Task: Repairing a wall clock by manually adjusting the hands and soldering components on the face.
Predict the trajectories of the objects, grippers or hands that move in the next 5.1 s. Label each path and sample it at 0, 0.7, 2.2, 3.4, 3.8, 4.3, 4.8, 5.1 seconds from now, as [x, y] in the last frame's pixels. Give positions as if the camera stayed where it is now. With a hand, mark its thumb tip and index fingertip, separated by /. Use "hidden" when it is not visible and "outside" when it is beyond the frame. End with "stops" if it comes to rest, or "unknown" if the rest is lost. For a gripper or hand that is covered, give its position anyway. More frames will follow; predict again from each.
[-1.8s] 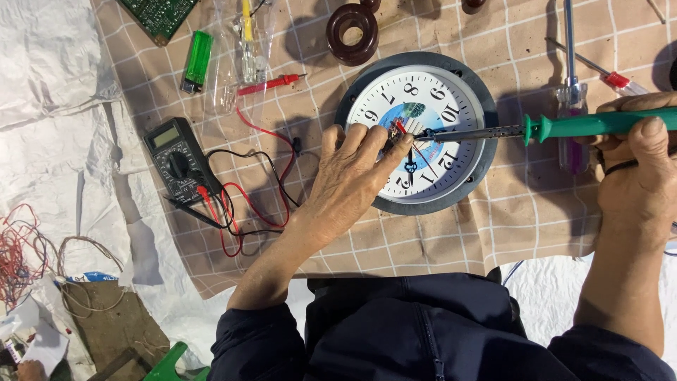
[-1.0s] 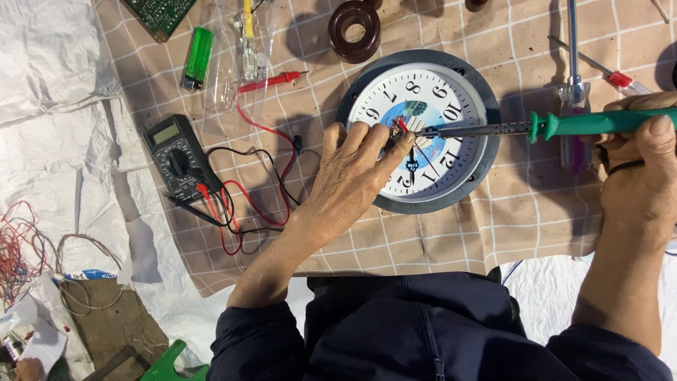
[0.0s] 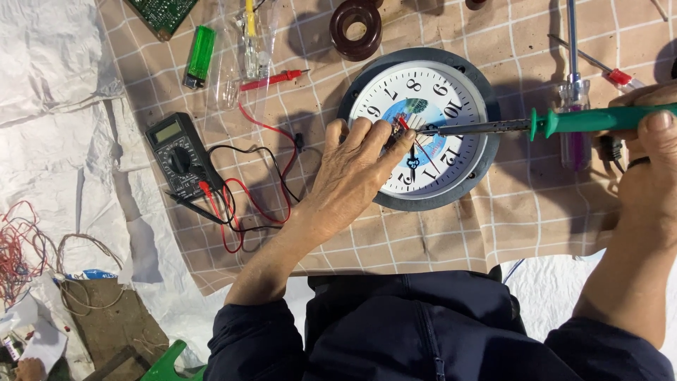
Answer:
green-handled soldering iron: [557, 123] [558, 125] [554, 108] [561, 115] [561, 116] [557, 119] stops
right hand: [649, 115]/[637, 93] [655, 124]/[639, 116] [650, 89]/[648, 61] [656, 103]/[640, 86] [656, 104]/[641, 88] [654, 101]/[635, 93] [657, 99]/[643, 85] [656, 99]/[636, 96]

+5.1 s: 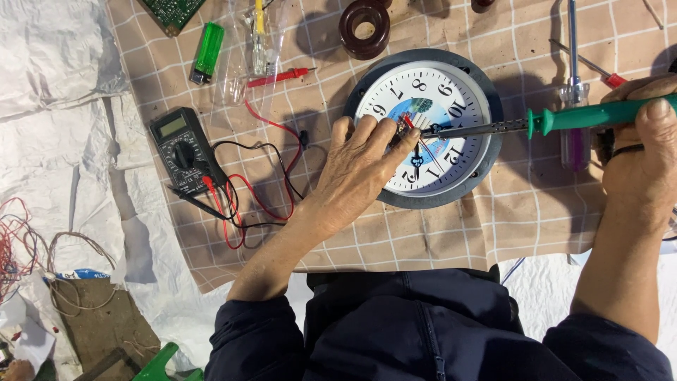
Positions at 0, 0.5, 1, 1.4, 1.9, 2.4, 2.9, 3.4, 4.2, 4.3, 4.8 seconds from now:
green-handled soldering iron: [554, 121] [576, 126] [575, 122] [564, 122] [559, 123] [562, 119] [561, 119] [552, 136] [517, 134] [529, 125] [588, 108]
right hand: [652, 103]/[633, 100] outside outside/[651, 141] [658, 109]/[663, 102] [656, 106]/[659, 105] [656, 110]/[659, 104] [655, 105]/[660, 102] [647, 152]/[644, 131] [563, 149]/[586, 116] [593, 135]/[597, 106] outside/[658, 102]

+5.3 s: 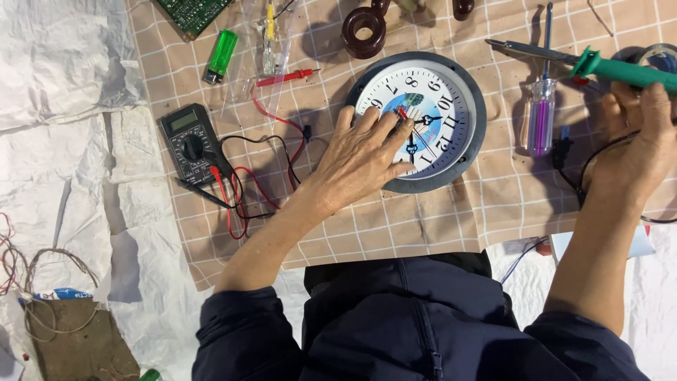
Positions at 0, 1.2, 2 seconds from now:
green-handled soldering iron: [601, 67] [588, 76] [588, 76]
left hand: [409, 167]/[408, 121] [388, 191]/[408, 128] [379, 162]/[408, 128]
right hand: [651, 87]/[652, 83] [493, 165]/[487, 128] [456, 157]/[455, 134]

